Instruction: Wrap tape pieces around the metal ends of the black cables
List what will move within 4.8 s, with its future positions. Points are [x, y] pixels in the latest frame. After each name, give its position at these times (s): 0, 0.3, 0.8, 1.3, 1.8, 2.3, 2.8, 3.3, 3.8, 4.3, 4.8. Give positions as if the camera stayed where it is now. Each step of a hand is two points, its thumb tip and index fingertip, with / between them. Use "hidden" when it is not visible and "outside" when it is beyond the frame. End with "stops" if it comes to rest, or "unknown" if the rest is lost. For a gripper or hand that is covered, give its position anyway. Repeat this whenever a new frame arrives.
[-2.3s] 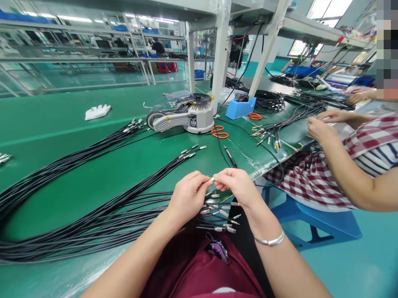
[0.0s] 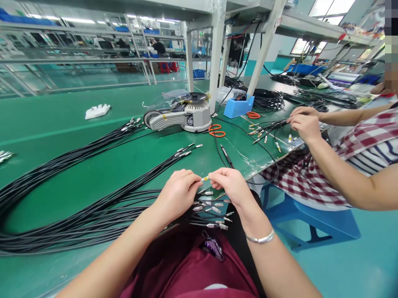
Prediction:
black cable with metal end: hidden hidden hidden hidden [177, 157] [190, 159] [190, 162] [189, 164] [188, 164] [184, 155] [187, 159]
yellow tape piece: hidden hidden hidden hidden hidden hidden hidden hidden hidden [182, 105] [187, 162]
left hand: [202, 183]/[202, 187] [205, 182]/[206, 186] [207, 185]/[209, 189] [208, 186]/[210, 193] [179, 164]/[182, 166] [184, 162]/[188, 162] [191, 161]/[193, 164] [185, 165]/[192, 171] [182, 166]/[189, 165] [179, 163]/[185, 159] [183, 165]/[185, 160]
right hand: [209, 174]/[211, 180] [209, 177]/[211, 182] [212, 182]/[213, 186] [211, 184]/[211, 187] [221, 188]/[225, 201] [196, 155]/[196, 159] [193, 155]/[193, 160] [199, 121]/[199, 127] [187, 102]/[185, 108] [182, 106]/[182, 111] [188, 162]/[189, 167]

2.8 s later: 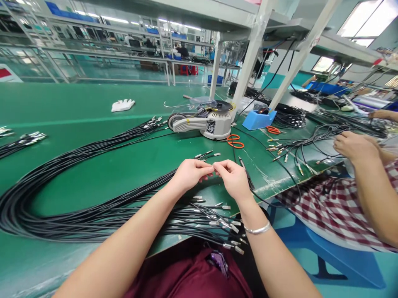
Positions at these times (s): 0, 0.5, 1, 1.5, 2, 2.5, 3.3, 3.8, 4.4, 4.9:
black cable with metal end: [212, 169] [210, 170] [209, 171] [208, 161] [211, 166] [212, 166] [213, 164] [211, 164] stops
yellow tape piece: hidden hidden hidden [212, 110] [211, 170] [211, 168] [212, 167] [210, 165] stops
left hand: [214, 168]/[214, 172] [207, 171]/[211, 178] [204, 172]/[210, 172] [203, 169]/[208, 165] [206, 172]/[209, 167] [204, 172]/[212, 172] [204, 172]/[214, 167] [205, 169]/[209, 168] [204, 169]/[205, 175] [207, 166]/[204, 174]
right hand: [216, 163]/[215, 167] [226, 129]/[223, 134] [212, 107]/[209, 112] [213, 112]/[212, 116] [213, 169]/[211, 175] [212, 169]/[211, 175] [212, 168]/[212, 175] [211, 169]/[211, 173] [211, 167]/[209, 171] [209, 167]/[208, 170]

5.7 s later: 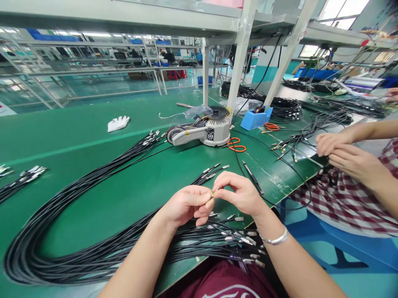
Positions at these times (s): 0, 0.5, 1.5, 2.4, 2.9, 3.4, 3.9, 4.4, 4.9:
black cable with metal end: [213, 194] [214, 183] [223, 200] [229, 198] [230, 198] [232, 196] [233, 199] [234, 200] hidden
yellow tape piece: [213, 194] [215, 181] [230, 195] [230, 196] [231, 197] [234, 194] hidden hidden hidden
left hand: [213, 196]/[205, 210] [214, 187]/[216, 195] [216, 204]/[218, 207] [232, 200]/[228, 207] [230, 201]/[229, 206] [233, 199]/[231, 205] [232, 199]/[232, 207] [234, 200]/[234, 209] [218, 185]/[219, 187]
right hand: [215, 194]/[215, 192] [224, 174]/[215, 177] [232, 193]/[233, 199] [234, 193]/[235, 197] [234, 194]/[235, 198] [238, 194]/[236, 196] [236, 197]/[235, 200] [237, 198]/[236, 202] [239, 208]/[240, 214]

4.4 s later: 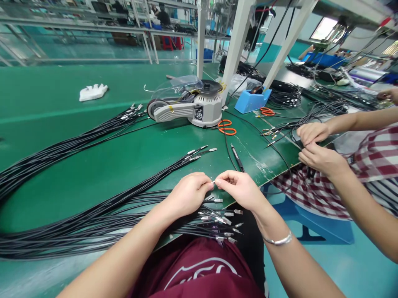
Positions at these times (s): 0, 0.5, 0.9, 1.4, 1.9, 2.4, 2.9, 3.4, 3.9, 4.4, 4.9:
yellow tape piece: hidden hidden hidden [215, 84] [207, 150] [201, 156] [193, 170] [192, 170] [193, 171] [191, 165] [190, 164]
left hand: [213, 184]/[213, 192] [198, 167]/[199, 169] [190, 161]/[193, 163] [190, 168]/[195, 169] [191, 167]/[195, 163] [189, 169]/[192, 168] [186, 172]/[188, 170] [183, 173]/[193, 173] [184, 172]/[193, 167] [185, 171]/[191, 163] [186, 171]/[190, 166]
right hand: [216, 181]/[216, 185] [218, 191]/[218, 197] [227, 154]/[224, 161] [216, 89]/[213, 95] [210, 144]/[210, 147] [196, 160]/[202, 158] [196, 180]/[192, 171] [195, 177]/[190, 170] [196, 175]/[190, 170] [195, 174]/[190, 170] [204, 174]/[201, 166]

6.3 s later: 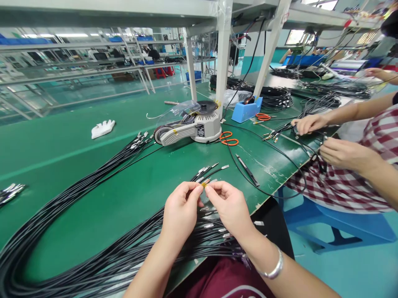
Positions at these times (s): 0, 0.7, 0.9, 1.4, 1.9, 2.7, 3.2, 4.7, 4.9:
black cable with metal end: [205, 183] [205, 189] [204, 195] [210, 190] [220, 199] [217, 199] [221, 198] hidden hidden
yellow tape piece: [204, 185] [205, 190] [204, 195] [212, 189] [215, 192] [220, 197] [222, 197] hidden hidden
left hand: [201, 187]/[204, 193] [207, 193]/[206, 202] [205, 200]/[205, 210] [211, 195]/[211, 199] [219, 199]/[222, 205] [215, 201]/[217, 205] [221, 200]/[222, 204] [209, 185]/[213, 186] [210, 184]/[214, 182]
right hand: [206, 188]/[205, 191] [207, 192]/[207, 196] [207, 196]/[208, 193] [217, 189]/[215, 188] [223, 198]/[222, 200] [225, 193]/[226, 198] [227, 195]/[227, 200] [228, 125]/[225, 130] [219, 107]/[216, 113]

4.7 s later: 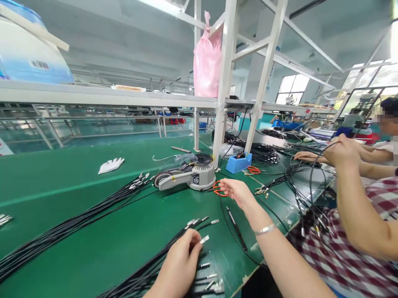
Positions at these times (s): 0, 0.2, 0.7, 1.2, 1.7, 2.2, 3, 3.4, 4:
black cable with metal end: [204, 240] [201, 239] [197, 228] [200, 235] [199, 236] [200, 235] stops
yellow tape piece: hidden [215, 160] [213, 180] [202, 239] [211, 224] [204, 240] stops
left hand: [198, 242]/[202, 244] [199, 241]/[204, 239] [194, 238]/[199, 232] [196, 244]/[197, 233] [194, 245]/[195, 244] [195, 245]/[199, 244] [193, 247]/[203, 240] [191, 248]/[201, 234] [194, 246]/[199, 235]
right hand: [222, 180]/[220, 183] [216, 162]/[214, 166] [213, 180]/[212, 184] [204, 239]/[202, 240] [205, 230]/[210, 226] [206, 244]/[202, 241] [204, 242]/[199, 241] [203, 240]/[198, 238] [212, 242]/[207, 239]

